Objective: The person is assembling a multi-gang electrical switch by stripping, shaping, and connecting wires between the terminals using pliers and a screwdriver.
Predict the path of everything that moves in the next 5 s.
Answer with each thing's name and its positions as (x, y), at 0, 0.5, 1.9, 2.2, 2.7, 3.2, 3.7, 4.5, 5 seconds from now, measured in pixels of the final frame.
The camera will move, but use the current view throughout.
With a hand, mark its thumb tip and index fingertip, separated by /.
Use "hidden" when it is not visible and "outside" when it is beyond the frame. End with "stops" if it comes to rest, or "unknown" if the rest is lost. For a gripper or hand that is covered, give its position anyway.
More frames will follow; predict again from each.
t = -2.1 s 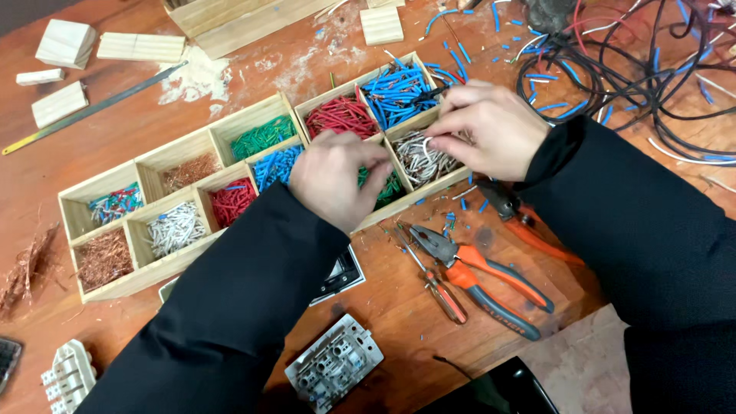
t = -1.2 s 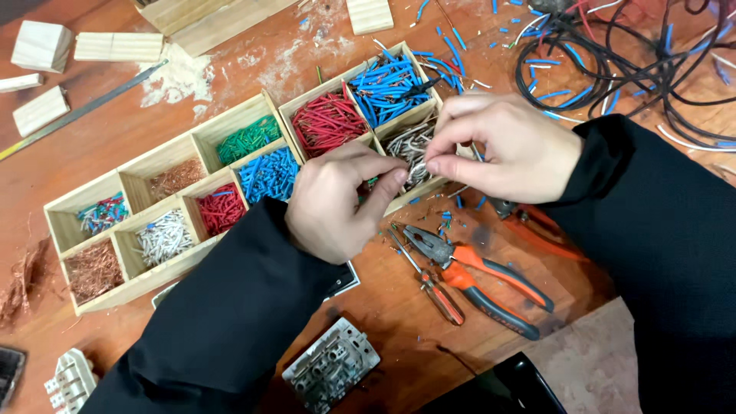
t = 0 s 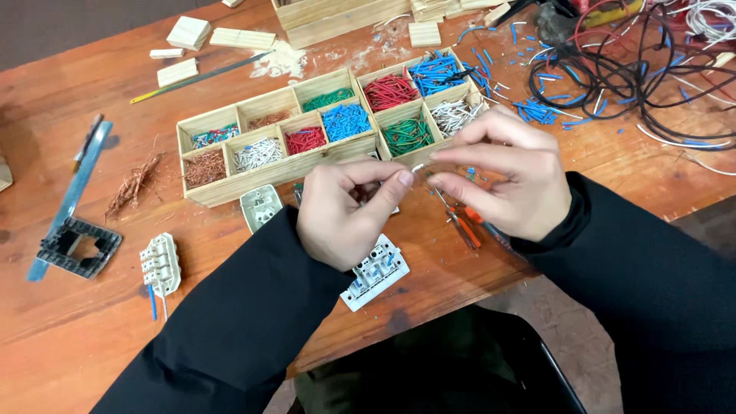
short white wire: (417, 168) (399, 172) (389, 228) (386, 230) (376, 218) (375, 205) (396, 201) (377, 242) (376, 238)
orange and grey combination pliers: (481, 219) (481, 219) (481, 219) (481, 219) (481, 219) (481, 219) (486, 188) (454, 214) (452, 216)
left hand: (409, 180)/(415, 187) (393, 185)/(404, 178) (395, 230)/(396, 226) (391, 234)/(389, 230) (381, 223)/(384, 225) (373, 205)/(379, 212) (390, 209)/(392, 200) (372, 246)/(375, 250) (371, 242)/(374, 246)
right hand: (431, 183)/(430, 169) (415, 191)/(408, 182) (408, 249)/(405, 234) (400, 226)/(394, 227) (389, 243)/(391, 227) (444, 208)/(445, 207) (481, 210)/(487, 179) (450, 191)/(430, 191) (447, 191)/(436, 196)

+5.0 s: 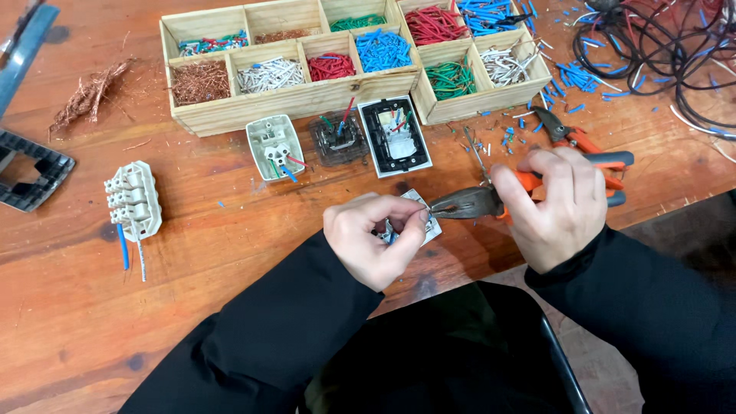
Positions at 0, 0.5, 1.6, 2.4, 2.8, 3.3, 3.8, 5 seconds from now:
orange and grey combination pliers: (517, 193) (512, 217) (507, 184) (499, 206) (509, 171) (509, 178) (507, 187) (508, 176)
left hand: (421, 217)/(422, 221) (424, 217)/(427, 214) (413, 208)/(414, 212) (418, 210)/(420, 203) (414, 212)/(422, 224) (413, 210)/(418, 222) (411, 206)/(415, 200) (411, 205)/(416, 214)
right hand: (516, 162)/(500, 168) (486, 235)/(483, 217) (507, 145)/(494, 159) (472, 225)/(474, 204) (518, 152)/(491, 129) (512, 140)/(494, 150) (502, 164)/(495, 159) (518, 136)/(495, 147)

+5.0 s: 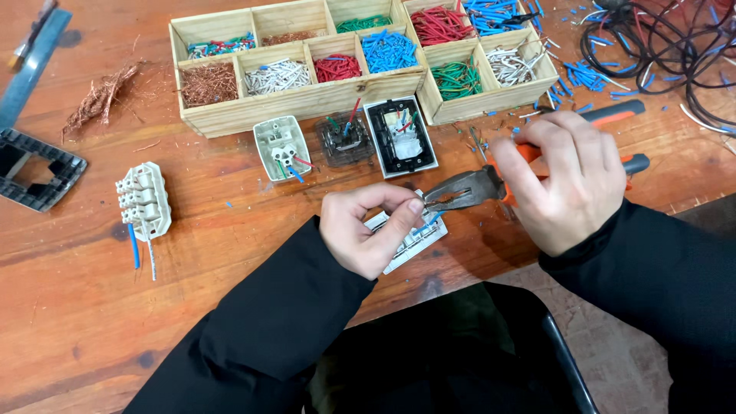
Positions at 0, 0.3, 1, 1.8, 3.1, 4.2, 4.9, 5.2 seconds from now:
left hand: (416, 204)/(422, 213) (415, 200)/(418, 202) (414, 197)/(408, 215) (418, 204)/(419, 217) (413, 207)/(424, 219) (405, 189)/(407, 219) (416, 203)/(417, 197) (421, 207)/(421, 205)
right hand: (524, 135)/(501, 146) (528, 141)/(507, 145) (521, 147)/(510, 156) (518, 153)/(506, 157) (522, 143)/(493, 135) (519, 158)/(507, 149) (514, 175)/(494, 155) (508, 148)/(495, 141)

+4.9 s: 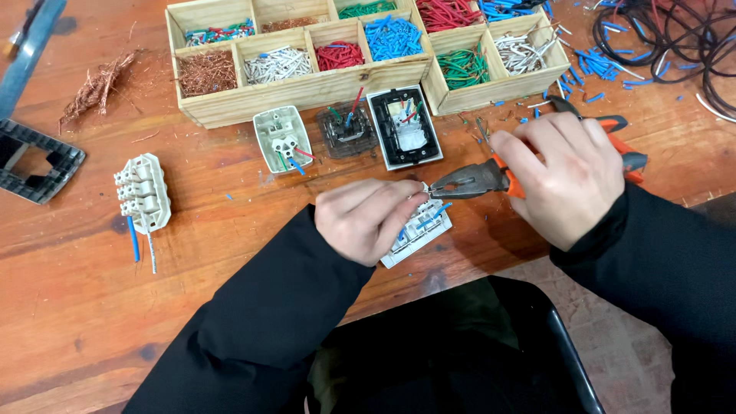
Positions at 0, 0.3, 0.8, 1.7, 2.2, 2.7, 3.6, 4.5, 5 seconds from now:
short white wire: (425, 190) (427, 198) (411, 180) (426, 210) (428, 202) (439, 230) (433, 211) (425, 192) (434, 211)
orange and grey combination pliers: (519, 173) (520, 164) (514, 168) (525, 168) (515, 190) (517, 221) (529, 166) (524, 163) (515, 202)
left hand: (420, 197)/(421, 190) (425, 201)/(425, 199) (416, 192)/(422, 187) (423, 215)/(421, 225) (418, 202)/(425, 196) (435, 229)/(438, 219) (426, 209)/(432, 218) (419, 197)/(417, 193) (423, 208)/(427, 208)
right hand: (522, 168)/(501, 147) (517, 140)/(503, 133) (526, 157)/(497, 136) (532, 126)/(507, 147) (517, 175)/(490, 161) (503, 255)/(506, 241) (537, 119)/(507, 127) (536, 127)/(513, 137) (498, 238)/(516, 220)

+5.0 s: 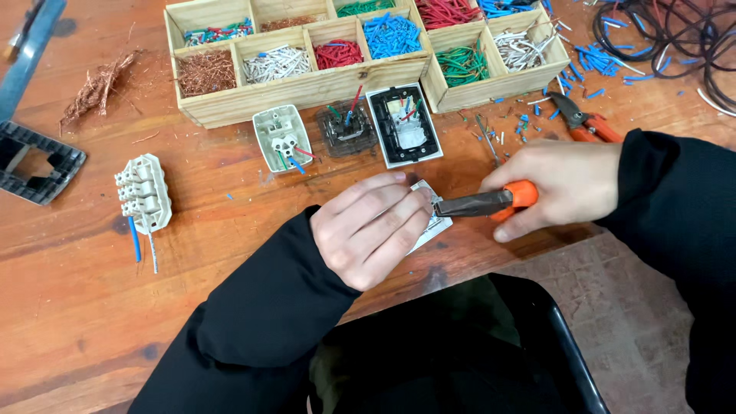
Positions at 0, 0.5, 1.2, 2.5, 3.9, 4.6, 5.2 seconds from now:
short white wire: (434, 208) (431, 202) (426, 194) (429, 201) (422, 182) (421, 177) (433, 187)
orange and grey combination pliers: (515, 199) (519, 147) (523, 158) (529, 154) (545, 141) stops
left hand: (422, 205)/(426, 205) (422, 203)/(424, 205) (419, 194)/(420, 196) (425, 205)/(426, 207) (419, 189)/(418, 180) (422, 180)/(414, 167) (430, 190)/(433, 187)
right hand: (498, 235)/(516, 217) (524, 110)/(495, 100) (537, 120)/(512, 129) (538, 115)/(506, 127) (516, 154)/(543, 120) (425, 166)/(425, 160) (436, 178)/(436, 186)

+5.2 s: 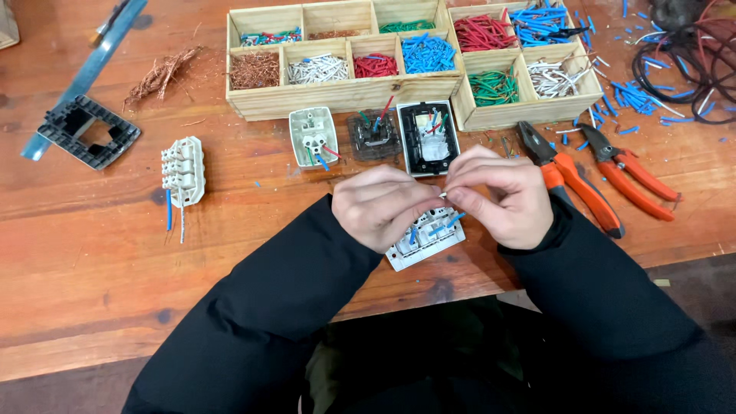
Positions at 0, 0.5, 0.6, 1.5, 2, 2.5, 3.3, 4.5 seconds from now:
short white wire: (444, 195) (439, 193) (439, 195) (430, 177) (435, 189) (432, 188) (413, 204) (412, 225)
left hand: (440, 197)/(443, 194) (438, 201)/(445, 189) (439, 205)/(443, 185) (421, 177)/(426, 179) (426, 185)/(432, 188) (423, 188)/(428, 191) (405, 206)/(410, 206) (406, 223)/(406, 229)
right hand: (448, 187)/(448, 196) (444, 184)/(437, 185) (441, 195)/(435, 193) (447, 191)/(436, 186) (444, 186)/(437, 194) (442, 185)/(438, 194) (423, 199)/(417, 196) (415, 226)/(412, 223)

